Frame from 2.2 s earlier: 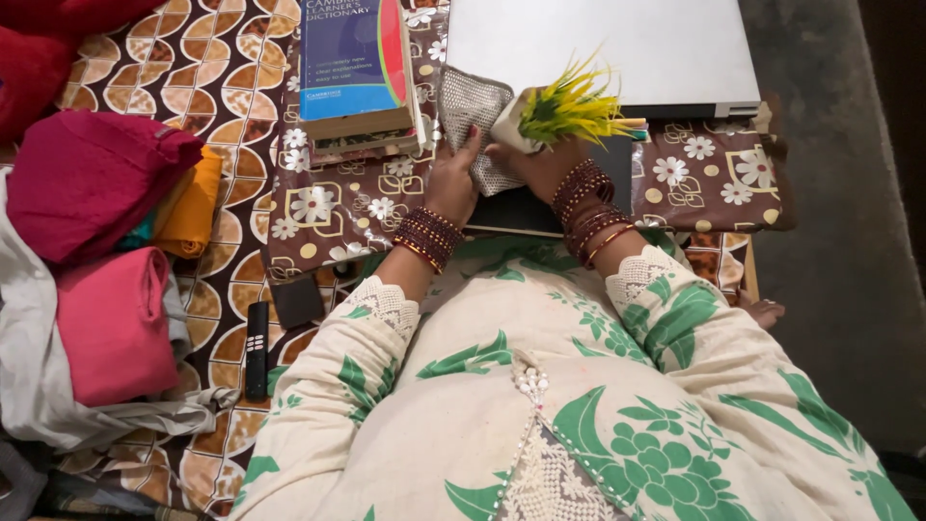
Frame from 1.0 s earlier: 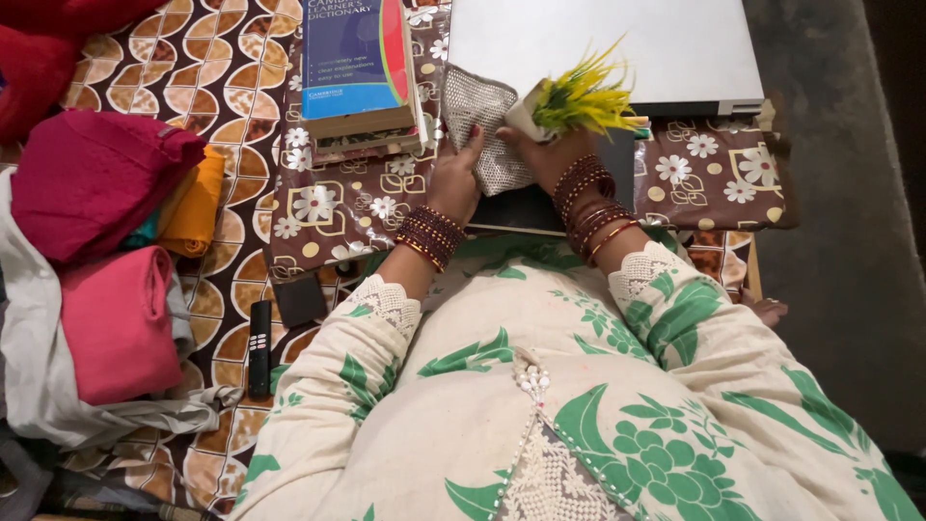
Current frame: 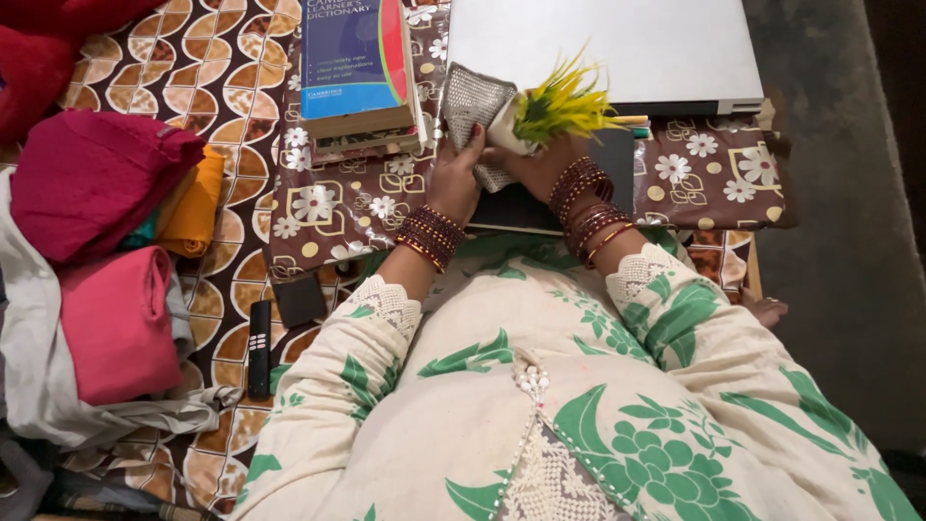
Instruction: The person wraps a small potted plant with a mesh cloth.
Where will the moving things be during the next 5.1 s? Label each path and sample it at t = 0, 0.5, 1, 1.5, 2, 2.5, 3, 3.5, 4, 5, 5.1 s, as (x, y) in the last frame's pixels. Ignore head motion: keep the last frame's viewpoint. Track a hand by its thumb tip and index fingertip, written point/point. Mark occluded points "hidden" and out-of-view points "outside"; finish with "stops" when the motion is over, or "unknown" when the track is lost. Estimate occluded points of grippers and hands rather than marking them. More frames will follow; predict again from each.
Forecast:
left hand: (471, 132)/(472, 129) (477, 147)/(470, 126) (471, 163)/(471, 125) (472, 142)/(472, 125) (484, 125)/(477, 121) (468, 131)/(465, 123) (487, 129)/(481, 126) (470, 133)/(471, 128) stops
right hand: (480, 148)/(517, 120) (477, 147)/(513, 119) (487, 138)/(517, 126) (486, 144)/(518, 122) (483, 144)/(518, 119) (488, 134)/(524, 117) (471, 146)/(521, 118) (481, 139)/(524, 111) (483, 138)/(522, 115) (469, 121)/(525, 97) (474, 128)/(526, 100)

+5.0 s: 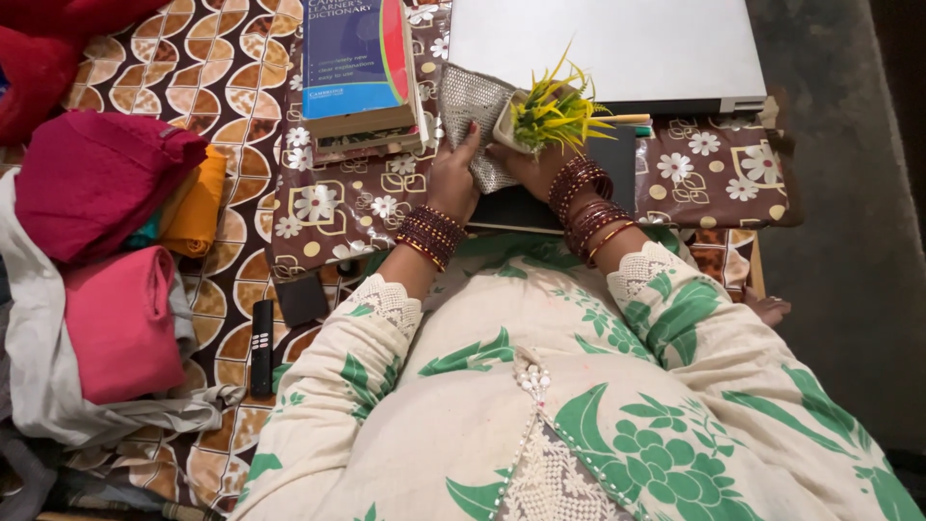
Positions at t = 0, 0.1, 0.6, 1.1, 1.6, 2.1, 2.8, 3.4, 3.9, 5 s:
left hand: (473, 130)/(470, 126) (468, 134)/(465, 130) (474, 139)/(473, 125) (466, 131)/(468, 125) (475, 128)/(475, 125) (470, 129)/(470, 126) (479, 150)/(475, 124) (465, 131)/(463, 127) (473, 147)/(470, 128) (477, 124)/(477, 118)
right hand: (469, 120)/(526, 97) (474, 127)/(527, 99) (472, 144)/(509, 125) (481, 157)/(513, 123) (477, 160)/(508, 126) (475, 151)/(503, 121) (485, 126)/(526, 117) (486, 137)/(522, 114) (484, 136)/(521, 123) (470, 144)/(502, 118)

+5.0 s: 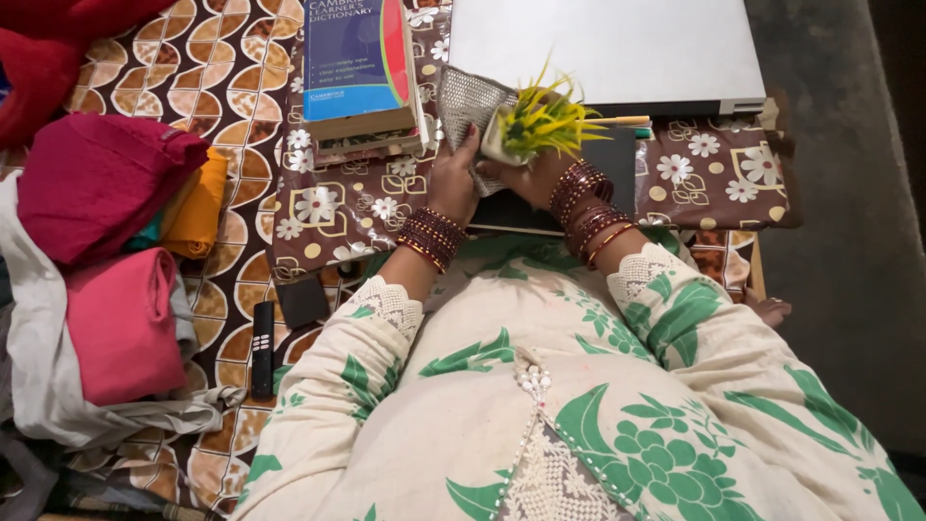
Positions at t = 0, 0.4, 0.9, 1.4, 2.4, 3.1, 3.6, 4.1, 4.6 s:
small white pot with yellow-green plant: (534, 126) (539, 120) (535, 124) (549, 109) (532, 122) (542, 112) (533, 125) stops
right hand: (471, 144)/(504, 118) (486, 133)/(525, 124) (467, 147)/(506, 118) (491, 134)/(526, 115) (474, 156)/(509, 128) (490, 142)/(522, 120) (473, 151)/(506, 132) (477, 158)/(502, 133) (467, 132)/(519, 99)

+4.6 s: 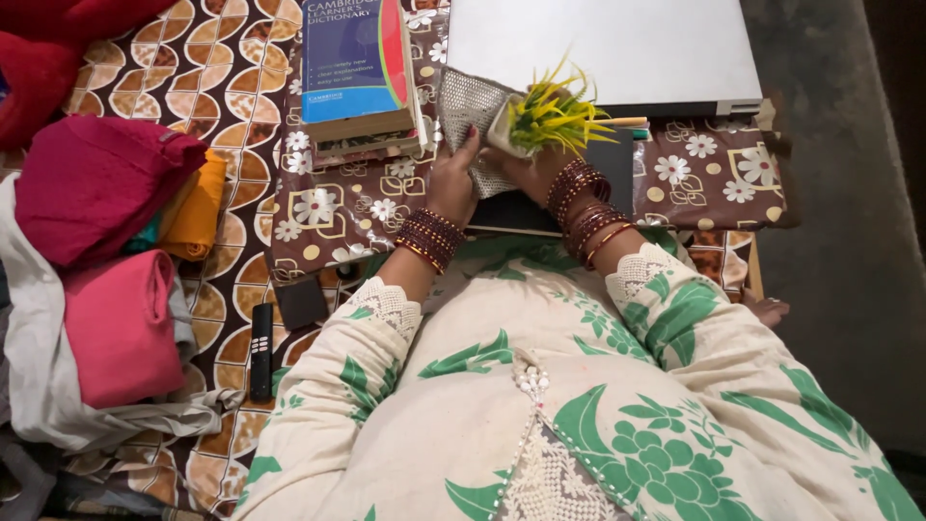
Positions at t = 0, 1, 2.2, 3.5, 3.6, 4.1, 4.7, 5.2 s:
right hand: (465, 133)/(517, 101) (475, 145)/(522, 112) (476, 138)/(513, 112) (476, 141)/(511, 120) (477, 139)/(509, 132) (463, 149)/(494, 135) (474, 145)/(512, 121) (485, 137)/(515, 117)

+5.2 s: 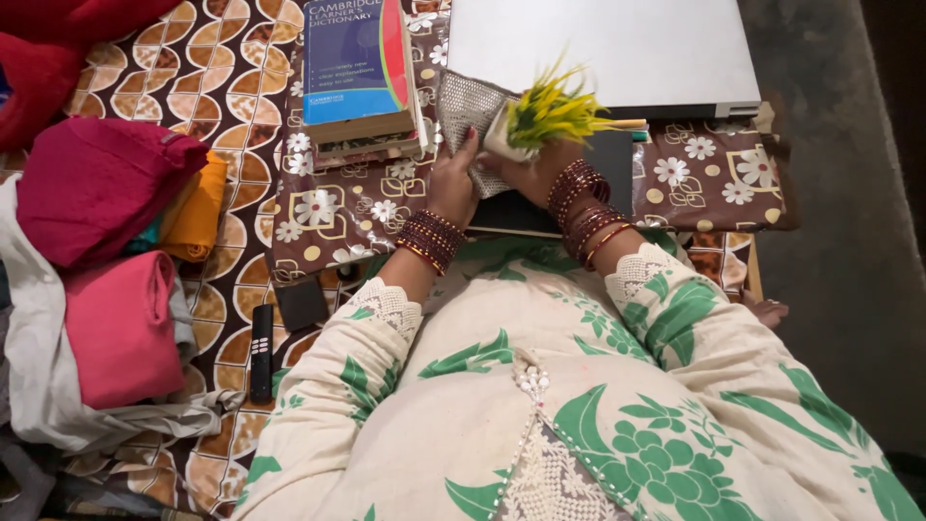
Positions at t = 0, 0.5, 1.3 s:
left hand: (479, 138)/(478, 127) (478, 154)/(477, 131) (469, 155)/(477, 132)

